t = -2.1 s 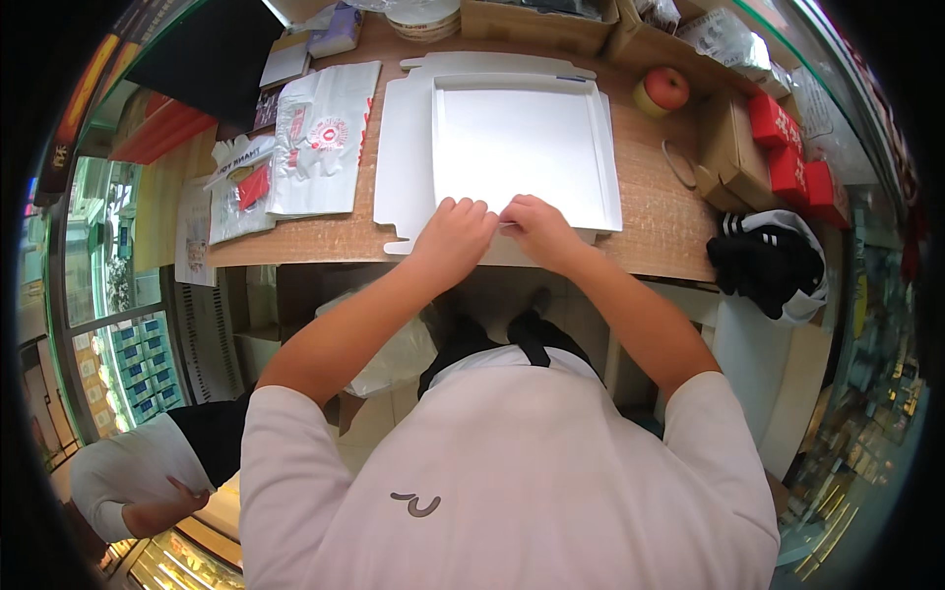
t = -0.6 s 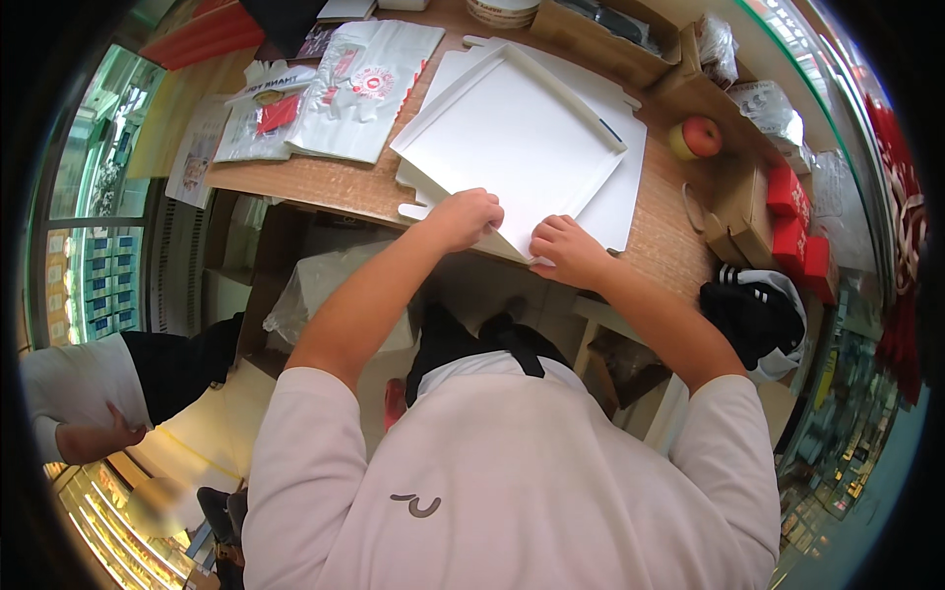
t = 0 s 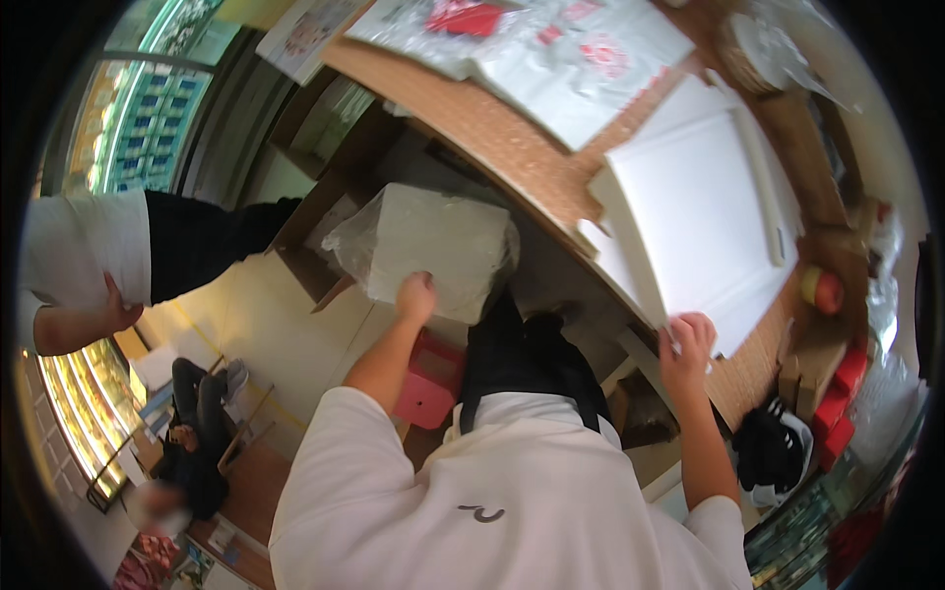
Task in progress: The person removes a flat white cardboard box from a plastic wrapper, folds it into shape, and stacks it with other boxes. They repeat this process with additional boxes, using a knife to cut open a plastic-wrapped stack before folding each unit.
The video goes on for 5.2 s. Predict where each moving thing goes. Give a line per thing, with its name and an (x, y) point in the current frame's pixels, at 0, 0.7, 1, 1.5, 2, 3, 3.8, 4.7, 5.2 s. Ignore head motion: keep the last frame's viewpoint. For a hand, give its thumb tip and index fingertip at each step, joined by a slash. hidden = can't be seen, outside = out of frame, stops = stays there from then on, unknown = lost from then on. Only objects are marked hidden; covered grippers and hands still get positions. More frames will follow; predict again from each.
white cardboard cake box lid: (697, 218) (709, 211) (709, 219) (747, 234) (748, 280) outside (685, 542) (694, 535) (694, 535)
square white cardboard insert: (439, 254) (442, 257) (449, 258) (278, 187) (688, 216) hidden hidden hidden hidden
white cardboard box blank with tabs: (746, 307) (746, 307) (746, 307) (746, 307) (746, 307) (746, 307) (681, 178) (675, 194) (677, 183)
left hand: (431, 280)/(432, 281) (394, 277)/(377, 274) (398, 289)/(382, 287) (135, 320)/(133, 284) (612, 151)/(586, 144) (746, 466)/(752, 483) (626, 265)/(665, 235) (623, 290)/(651, 267) (647, 256)/(653, 251)
right hand: (667, 331)/(674, 323) (682, 336)/(686, 324) (679, 331)/(683, 322) (674, 336)/(691, 322) (707, 302)/(717, 294) (707, 541)/(713, 511) (641, 511)/(635, 501) (675, 349)/(688, 340) (679, 321)/(688, 317)

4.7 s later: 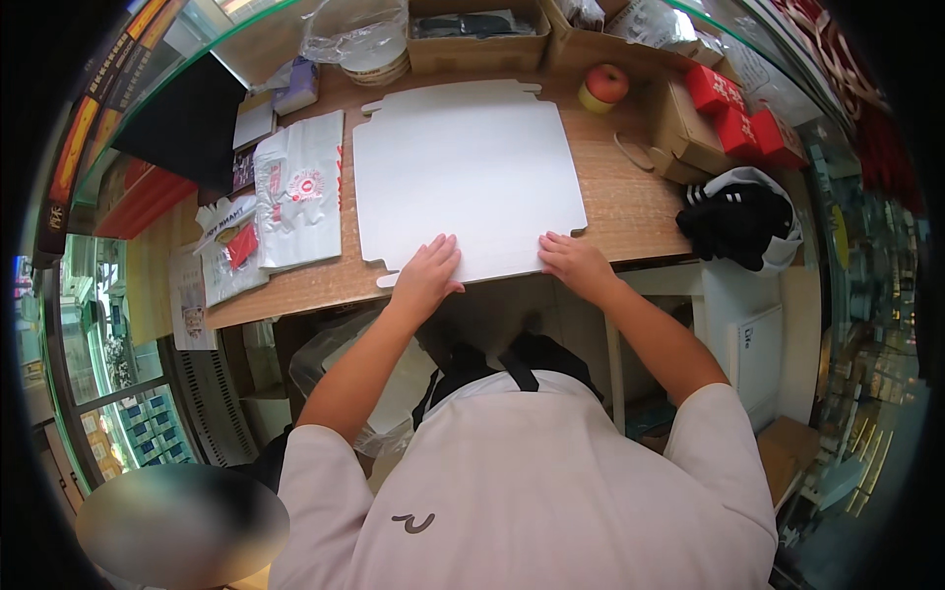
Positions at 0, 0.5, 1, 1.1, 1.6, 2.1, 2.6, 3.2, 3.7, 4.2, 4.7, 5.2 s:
white cardboard box blank with tabs: (467, 180) (457, 175) (459, 177) (460, 178) (460, 173) (459, 178) (459, 177) (485, 188) (473, 186) (470, 180) (468, 173) (467, 185)
left hand: (459, 284)/(457, 252) (445, 251)/(444, 244) (458, 265)/(458, 261) (462, 261)/(461, 257) (435, 230)/(417, 219) (425, 246)/(416, 250) (463, 252)/(463, 237) (472, 300)/(473, 271) (445, 288)/(445, 277) (451, 271)/(447, 268) (429, 241)/(417, 235) (442, 255)/(425, 268)
right hand: (549, 270)/(548, 255) (523, 253)/(523, 245) (492, 258)/(490, 251) (493, 258)/(490, 252) (520, 220)/(528, 213) (515, 222)/(529, 235) (593, 168)/(583, 172) (539, 262)/(526, 257) (517, 283)/(526, 271) (515, 260)/(519, 255) (519, 232)/(528, 223) (501, 241)/(524, 249)

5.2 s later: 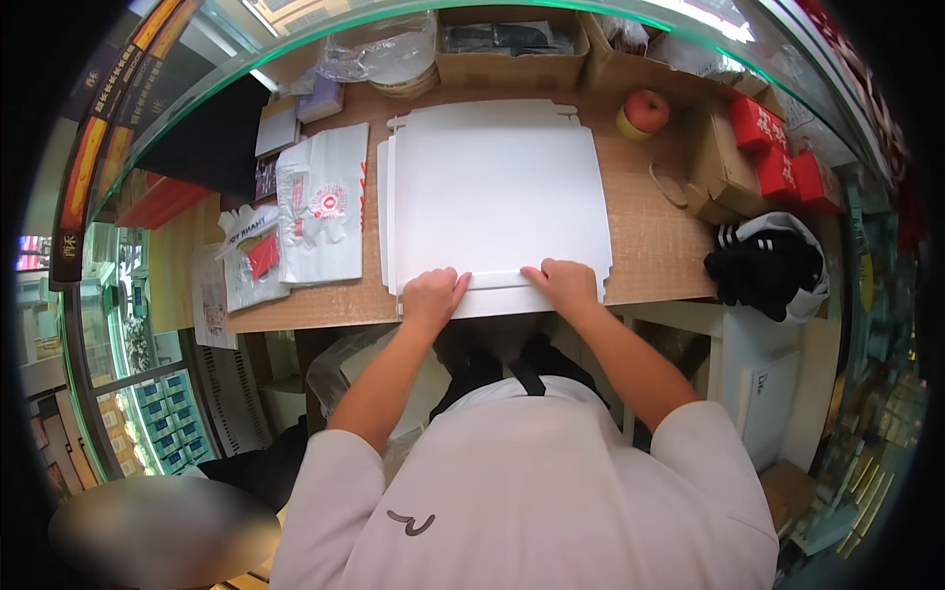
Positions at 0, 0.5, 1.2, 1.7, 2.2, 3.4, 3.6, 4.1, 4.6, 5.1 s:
white cardboard box blank with tabs: (498, 193) (499, 188) (502, 214) (498, 210) (497, 193) (499, 188) (500, 187) (498, 186) (534, 210) (505, 202)
left hand: (466, 277)/(448, 288) (498, 283)/(502, 263) (501, 342)/(509, 314) (475, 318)/(486, 304) (469, 288)/(469, 283) (459, 250)/(450, 242) (490, 266)/(478, 268) (464, 263)/(452, 261) (478, 291)/(491, 277) (477, 303)/(484, 283)
right hand: (526, 267)/(549, 275) (626, 214)/(620, 211) (559, 301)/(554, 295) (554, 301)/(548, 291) (541, 274)/(544, 267) (549, 243)/(559, 232) (522, 258)/(538, 254) (556, 246)/(569, 258) (650, 208)/(634, 207) (532, 311)/(525, 316)

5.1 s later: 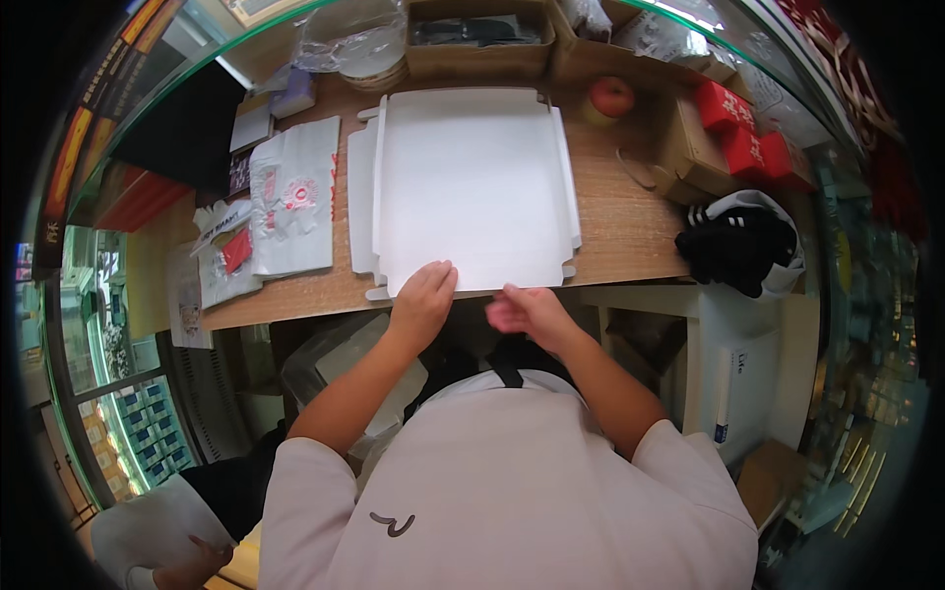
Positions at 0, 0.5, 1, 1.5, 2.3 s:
white cardboard box blank with tabs: (472, 192) (464, 173) (465, 176) (462, 175) (465, 168)
left hand: (448, 292)/(453, 272) (439, 263)/(444, 252) (437, 266)/(433, 255) (433, 270)/(434, 266) (432, 231)/(416, 226)
right hand: (502, 298)/(496, 304) (517, 256)/(518, 251) (521, 263)/(526, 257) (501, 262)/(501, 256) (511, 224)/(524, 214)

